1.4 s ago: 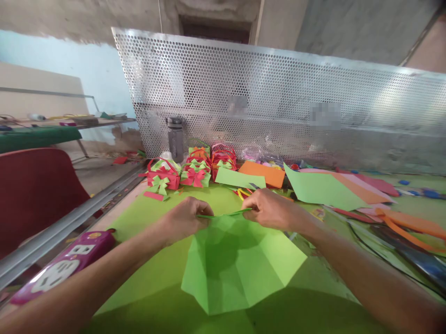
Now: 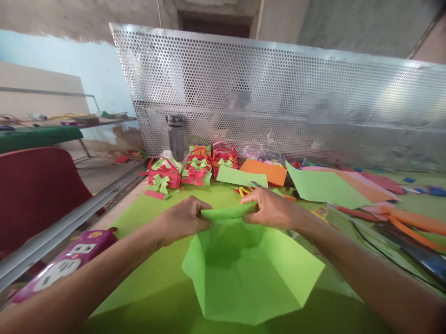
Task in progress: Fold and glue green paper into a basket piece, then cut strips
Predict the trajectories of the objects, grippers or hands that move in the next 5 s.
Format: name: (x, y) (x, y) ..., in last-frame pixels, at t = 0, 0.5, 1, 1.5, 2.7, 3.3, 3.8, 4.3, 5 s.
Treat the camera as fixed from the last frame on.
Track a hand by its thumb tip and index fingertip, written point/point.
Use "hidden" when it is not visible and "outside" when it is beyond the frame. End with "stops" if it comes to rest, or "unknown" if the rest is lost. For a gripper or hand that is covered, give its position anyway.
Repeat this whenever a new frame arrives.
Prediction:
creased green paper sheet: (245, 264) (257, 266) (240, 281) (226, 288) (235, 278) (225, 248) (223, 261) (225, 263) (229, 258)
right hand: (250, 219)/(248, 222) (257, 223)/(253, 222) (263, 235)/(246, 232) (244, 246)/(244, 240) (238, 230)/(242, 236) (248, 224)/(237, 215) (247, 217)/(243, 225) (249, 214)/(246, 225) (247, 214)/(246, 225)

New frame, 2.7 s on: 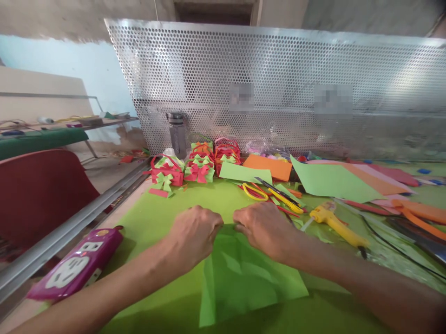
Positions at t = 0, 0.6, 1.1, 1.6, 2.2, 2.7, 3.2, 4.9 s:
creased green paper sheet: (240, 274) (229, 245) (227, 257) (229, 259) (233, 254) (238, 254) (237, 259) (242, 253)
left hand: (214, 225)/(212, 241) (209, 209)/(204, 225) (221, 216)/(224, 215) (224, 219)/(227, 219) (225, 215)/(230, 217) (222, 211)/(227, 218) (226, 214)/(222, 224) unknown
right hand: (242, 226)/(246, 233) (252, 220)/(240, 211) (251, 213)/(247, 222) (253, 210)/(250, 221) (251, 210)/(251, 222) (250, 211)/(251, 222) (242, 225)/(242, 219) (253, 204)/(258, 216)

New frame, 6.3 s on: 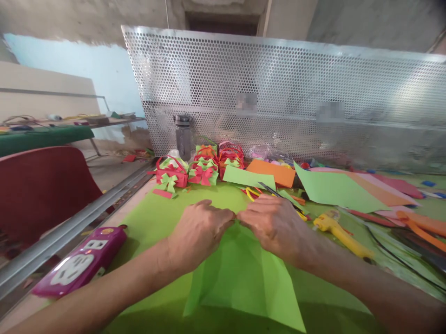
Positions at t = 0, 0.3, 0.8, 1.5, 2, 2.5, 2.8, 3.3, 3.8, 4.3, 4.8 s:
creased green paper sheet: (240, 274) (241, 274) (234, 266) (228, 268) (224, 278) (233, 282) (243, 268) (249, 259) (245, 242) (249, 246) (240, 226)
left hand: (231, 217)/(226, 231) (230, 221)/(223, 236) (217, 214)/(217, 227) (222, 220)/(221, 233) (221, 223)/(219, 238) (229, 223)/(233, 235) (222, 215)/(227, 224) (217, 210)/(220, 220) (214, 190)/(222, 194) (230, 212)/(234, 208) (218, 189)/(230, 188)
right hand: (249, 218)/(251, 232) (242, 223)/(248, 235) (249, 212)/(256, 224) (250, 218)/(251, 229) (253, 202)/(246, 207) (250, 223)/(253, 238) (256, 216)/(265, 231) (258, 209)/(264, 223) (261, 201)/(265, 214) (258, 203)/(263, 213) (256, 187)/(250, 189)

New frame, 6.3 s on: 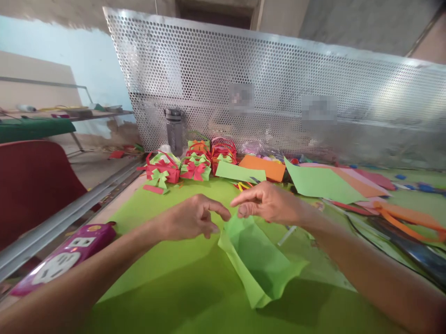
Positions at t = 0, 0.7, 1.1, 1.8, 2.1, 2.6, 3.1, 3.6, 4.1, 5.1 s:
creased green paper sheet: (256, 258) (228, 210) (230, 220) (230, 222) (231, 224) (232, 224) (237, 228) (234, 225) (228, 225) (226, 221)
left hand: (220, 229)/(231, 222) (222, 220)/(217, 228) (223, 232)/(219, 238) (219, 236)/(227, 234) (215, 232)/(219, 236) (224, 243)/(224, 236) (218, 240)/(219, 235) (227, 230)/(220, 232) (215, 249)/(205, 232) (214, 245)/(216, 234)

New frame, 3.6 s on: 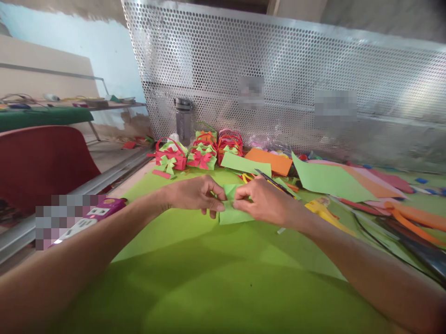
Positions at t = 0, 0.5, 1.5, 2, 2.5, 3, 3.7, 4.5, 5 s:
creased green paper sheet: (235, 208) (229, 209) (227, 206) (227, 200) (229, 199) (231, 177) (237, 174) (230, 197) (230, 204)
left hand: (228, 212)/(220, 214) (215, 229)/(207, 212) (215, 226)/(217, 217) (227, 209)/(212, 217) (222, 220)/(217, 220) (211, 202)/(212, 212) (235, 226)/(238, 227) (223, 217)/(223, 210) (226, 222)/(217, 222)
right hand: (236, 203)/(250, 213) (228, 211)/(241, 218) (232, 199)/(240, 207) (236, 197)/(243, 206) (237, 196)/(243, 205) (224, 191)/(239, 205) (235, 192)/(250, 200) (233, 201)/(239, 208) (233, 202)/(235, 207)

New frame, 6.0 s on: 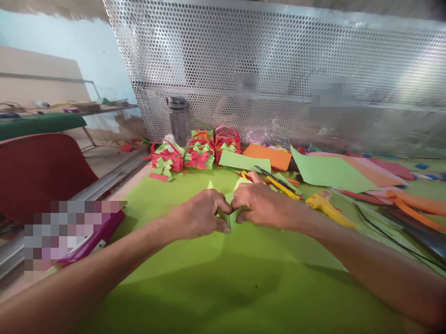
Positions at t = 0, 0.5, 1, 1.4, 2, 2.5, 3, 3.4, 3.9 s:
creased green paper sheet: (231, 208) (230, 206) (229, 208) (229, 206) (225, 204) (222, 173) (236, 172) (238, 183) (225, 222)
left hand: (230, 230)/(213, 223) (234, 219)/(215, 226) (225, 233)/(222, 220) (227, 228)/(223, 220) (227, 189)/(227, 187) (207, 165)/(202, 163) (217, 183)/(218, 174) (225, 192)/(228, 170) (213, 183)/(213, 195)
right hand: (240, 216)/(246, 220) (244, 214)/(248, 219) (242, 214)/(250, 219) (240, 211)/(250, 213) (237, 214)/(250, 217) (231, 193)/(228, 196) (238, 171)/(256, 183) (226, 182)/(213, 176) (242, 187)/(230, 171)

